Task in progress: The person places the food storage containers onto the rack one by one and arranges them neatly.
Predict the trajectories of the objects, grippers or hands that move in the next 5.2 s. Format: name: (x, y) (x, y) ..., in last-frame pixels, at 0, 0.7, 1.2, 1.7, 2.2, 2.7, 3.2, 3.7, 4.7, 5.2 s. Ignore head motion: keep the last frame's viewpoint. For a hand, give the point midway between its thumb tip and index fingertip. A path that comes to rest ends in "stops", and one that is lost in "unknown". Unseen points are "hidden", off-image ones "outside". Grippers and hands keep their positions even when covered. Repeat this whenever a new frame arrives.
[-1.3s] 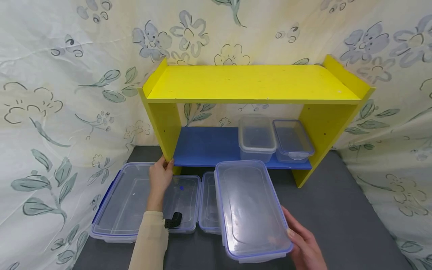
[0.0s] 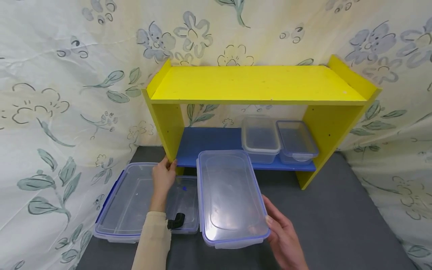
large clear container with purple-rimmed lid: (231, 197) (221, 188) (218, 183) (217, 177) (215, 172) (215, 165) (214, 160) (215, 155) (214, 150) (215, 147)
right hand: (266, 206) (254, 198) (250, 195) (247, 188) (244, 183) (243, 175) (241, 168) (243, 162) (240, 162) (242, 158)

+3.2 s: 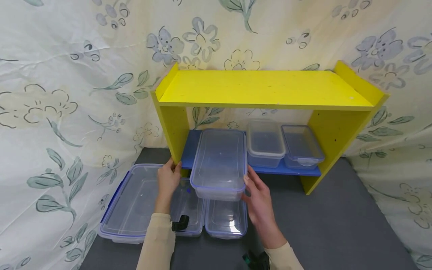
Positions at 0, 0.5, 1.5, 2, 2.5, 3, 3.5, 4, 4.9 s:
large clear container with purple-rimmed lid: (219, 163) (220, 157) (219, 153) (220, 150) (220, 149) (221, 145) (222, 141) (222, 138) (222, 137)
right hand: (247, 171) (248, 165) (246, 165) (247, 161) (226, 174) (230, 168) (231, 163) (232, 160) (244, 168)

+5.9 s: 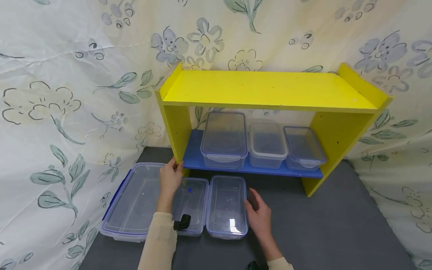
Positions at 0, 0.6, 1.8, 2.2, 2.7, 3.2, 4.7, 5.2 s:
medium deep clear container with blue-rimmed lid: (227, 206) (227, 206) (228, 207) (234, 209) (238, 210) (244, 211) (275, 210) (286, 204)
right hand: (250, 196) (248, 209) (250, 218) (255, 222) (259, 224) (266, 225) (303, 228) (315, 226)

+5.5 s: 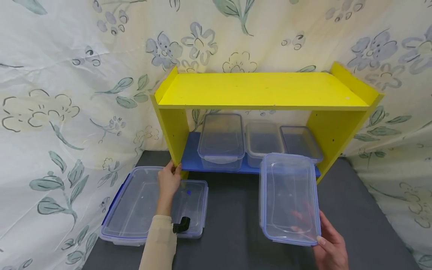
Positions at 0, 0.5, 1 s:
medium deep clear container with blue-rimmed lid: (289, 198) (300, 191) (311, 180)
right hand: (319, 221) (332, 217) (345, 212)

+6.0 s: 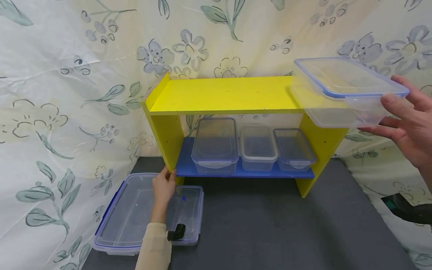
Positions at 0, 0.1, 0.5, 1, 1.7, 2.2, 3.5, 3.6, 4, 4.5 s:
medium deep clear container with blue-rimmed lid: (344, 90) (343, 89) (339, 86) (332, 81) (327, 79) stops
left hand: (176, 171) (176, 171) (176, 171) (175, 171) (175, 170) (175, 170) (176, 171) (176, 171) (175, 171) (171, 179)

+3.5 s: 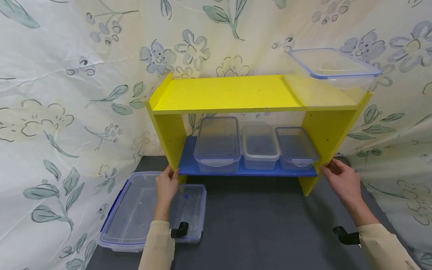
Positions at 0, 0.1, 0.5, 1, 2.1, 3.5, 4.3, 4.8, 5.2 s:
small clear container with blue valve on lid: (187, 212) (187, 212) (187, 212) (187, 212) (187, 212) (187, 212) (194, 215) (198, 217) (199, 220)
left hand: (178, 170) (178, 169) (178, 170) (174, 178) (171, 231) (174, 235) (175, 229) stops
right hand: (327, 162) (324, 164) (318, 169) stops

